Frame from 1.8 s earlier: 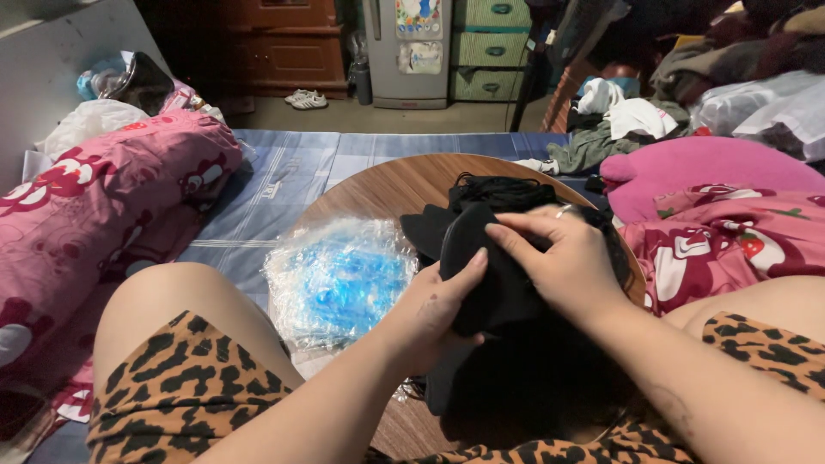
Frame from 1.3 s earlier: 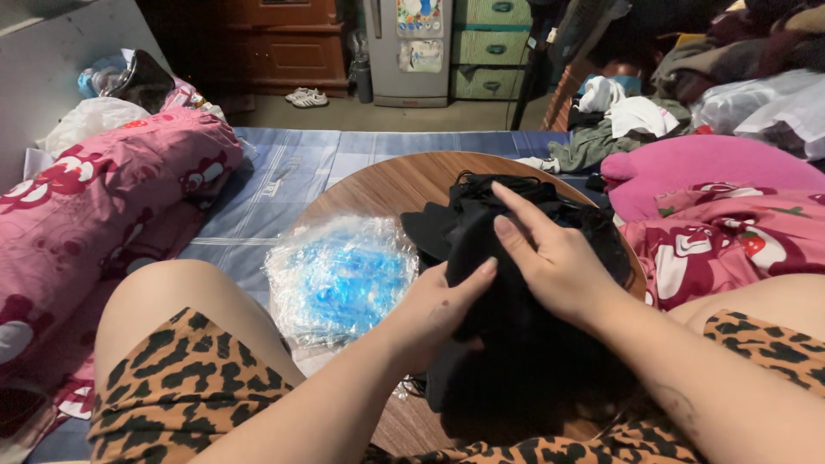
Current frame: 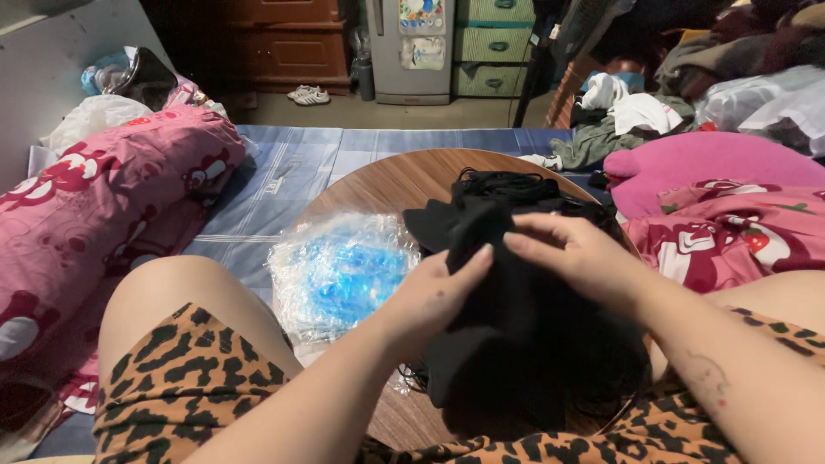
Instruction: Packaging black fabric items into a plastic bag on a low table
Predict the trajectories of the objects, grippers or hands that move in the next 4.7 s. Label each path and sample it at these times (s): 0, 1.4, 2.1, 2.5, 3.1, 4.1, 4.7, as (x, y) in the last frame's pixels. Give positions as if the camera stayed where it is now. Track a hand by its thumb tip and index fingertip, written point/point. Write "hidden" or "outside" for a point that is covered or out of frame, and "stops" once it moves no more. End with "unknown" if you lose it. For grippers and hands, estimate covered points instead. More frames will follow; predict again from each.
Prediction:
stack of black fabric masks: (495, 267) (496, 252) (494, 258) (496, 257) (527, 236) (516, 255) (514, 262)
clear plastic bag: hidden hidden (355, 262) (356, 233) (449, 243) (462, 232) (459, 243)
left hand: (507, 246)/(497, 276) (328, 296)/(316, 297) (341, 286)/(331, 291) (324, 209)/(334, 223) (433, 233)/(434, 238) (431, 223)/(373, 178) (387, 201)/(407, 216)
right hand: (510, 245)/(494, 228) (508, 229)/(509, 237) (510, 237)/(510, 241) (506, 235)/(507, 242) (552, 199)/(516, 203) (519, 230)/(511, 240) (523, 235)/(517, 239)

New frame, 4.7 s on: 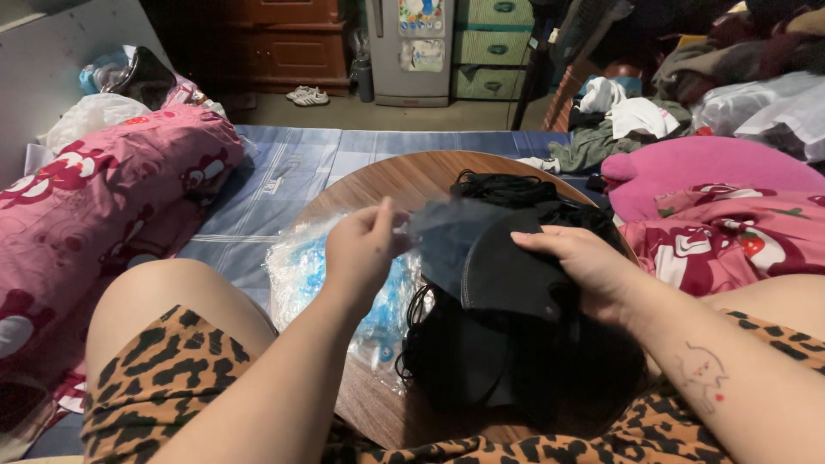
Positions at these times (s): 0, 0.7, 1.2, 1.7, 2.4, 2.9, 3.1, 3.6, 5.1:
stack of black fabric masks: (513, 264) (505, 261) (482, 270) (478, 295) (492, 301) (507, 297) (511, 295) (520, 289) (513, 259)
clear plastic bag: (458, 245) (432, 214) (401, 206) (459, 230) (466, 222) (471, 219) (467, 217) (474, 215) (524, 265)
left hand: (387, 202)/(406, 217) (337, 191)/(375, 190) (377, 200)/(400, 213) (449, 249)/(459, 255) (465, 251)/(482, 227) (475, 261)/(494, 245) (488, 266)/(502, 247) (503, 258)/(515, 236) (448, 223)/(453, 223)
right hand: (522, 237)/(516, 241) (515, 232)/(512, 236) (497, 262)/(485, 239) (488, 288)/(476, 249) (487, 266)/(477, 260) (516, 239)/(509, 237) (518, 233)/(516, 237) (503, 236)/(505, 244) (524, 250)/(523, 243)

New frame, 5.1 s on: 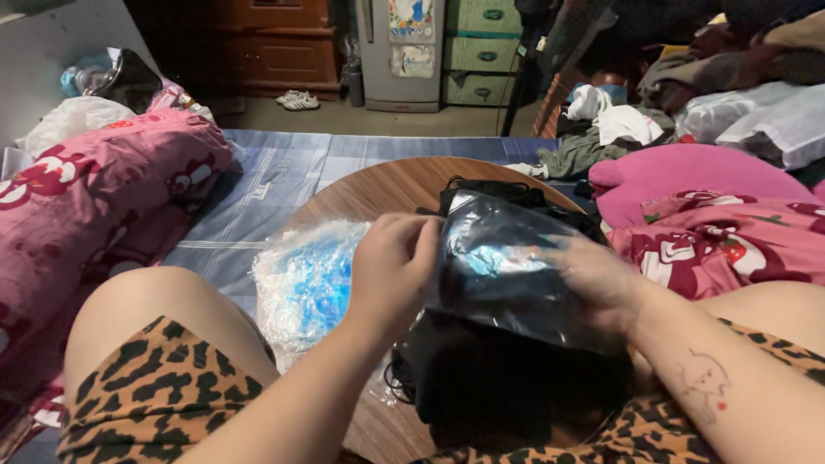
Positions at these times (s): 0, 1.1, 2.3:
stack of black fabric masks: (503, 264) (489, 255) (503, 265)
clear plastic bag: (513, 271) (489, 256) (508, 278)
left hand: (438, 229)/(442, 229) (440, 222)/(440, 240) (498, 284)/(485, 288)
right hand: (513, 255)/(512, 247) (551, 212)/(555, 244) (544, 206)/(546, 215)

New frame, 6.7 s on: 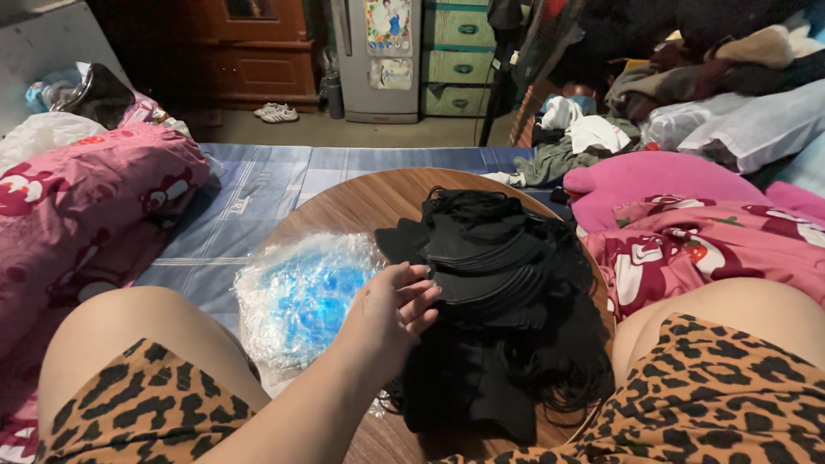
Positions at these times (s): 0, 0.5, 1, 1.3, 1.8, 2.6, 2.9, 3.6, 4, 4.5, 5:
black fabric mask: (464, 367) (464, 367) (464, 367) (464, 367) (451, 368) (448, 278) (465, 243) (458, 282) (441, 275) (436, 282) (437, 284)
left hand: (404, 270)/(420, 270) (405, 268)/(422, 270) (400, 265)/(416, 268) (393, 277)/(410, 274) (381, 277)/(399, 276) (344, 262)/(366, 267) (410, 237)/(420, 249) (460, 257)/(465, 280) (411, 246)/(419, 266) (413, 252)/(420, 272) (420, 248)/(423, 270)

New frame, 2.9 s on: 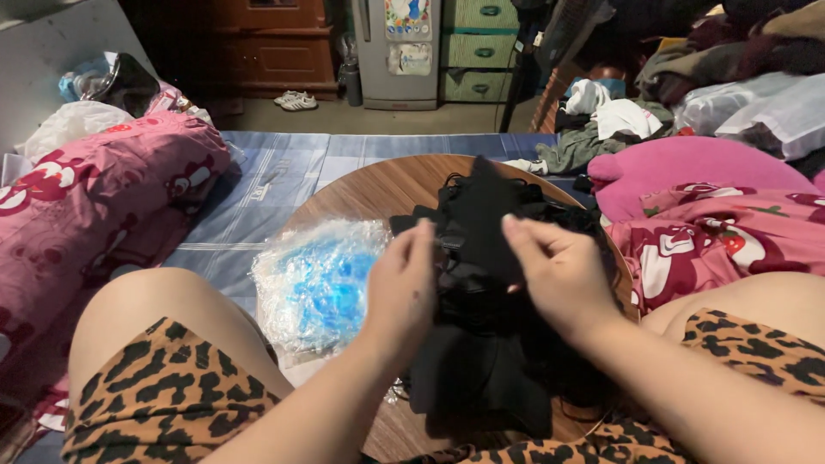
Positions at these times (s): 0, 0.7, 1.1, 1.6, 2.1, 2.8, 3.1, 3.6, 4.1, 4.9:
black fabric mask: (482, 226) (474, 265) (457, 258) (451, 265) (453, 267) (450, 265) (448, 265) (454, 268) (456, 270) (464, 277)
black fabric mask: hidden hidden hidden (509, 234) (509, 234) (511, 234) (519, 236) (525, 237) (527, 235) (529, 223)
left hand: (426, 219)/(436, 232) (477, 239)/(482, 264) (427, 229)/(435, 251) (428, 234)/(436, 256) (436, 231)/(439, 254) (438, 226)/(431, 252) (435, 225)/(428, 252) (438, 232)/(436, 257) (439, 235)/(439, 259) (443, 247)/(473, 260)
right hand: (513, 225)/(502, 233) (495, 261)/(493, 248) (525, 236)/(523, 236) (526, 228)/(525, 204) (509, 239)/(529, 254) (510, 244)/(523, 244) (523, 279)/(533, 295) (544, 230)/(579, 214) (541, 241)/(574, 219) (556, 202)/(552, 187)

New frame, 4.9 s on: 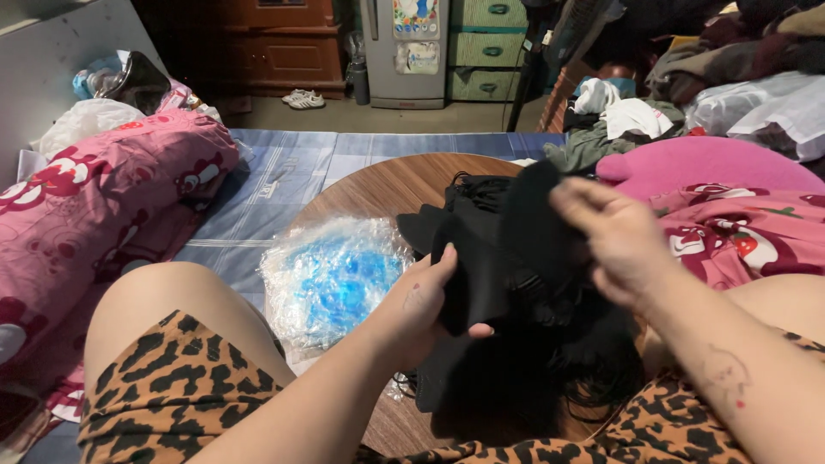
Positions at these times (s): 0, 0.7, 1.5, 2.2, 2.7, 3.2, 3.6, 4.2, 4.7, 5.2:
black fabric mask: (470, 275) (474, 285) (483, 283) (451, 265) (472, 274) (479, 282) (470, 293) (484, 284) stops
black fabric mask: (536, 222) (495, 276) (488, 283) (455, 265) (475, 274) (481, 282) (485, 282) stops
black fabric mask: hidden hidden hidden (536, 235) (542, 238) (554, 214) (498, 267) (494, 274) stops
left hand: (450, 244)/(480, 258) (439, 226)/(499, 259) (468, 249)/(492, 279) (425, 231)/(442, 251) (451, 245)/(461, 268) (457, 258)/(482, 285) (446, 237)/(486, 274) (451, 226)/(484, 265) (486, 257)/(494, 277) (472, 243)/(482, 271)
right hand: (564, 200)/(560, 186) (496, 252)/(494, 236) (496, 255)/(487, 236) (551, 219)/(569, 210) (566, 237)/(589, 236) (592, 200)/(591, 188) (514, 243)/(513, 240) (499, 252)/(505, 249) (499, 251)/(505, 223) (505, 266)/(501, 240)

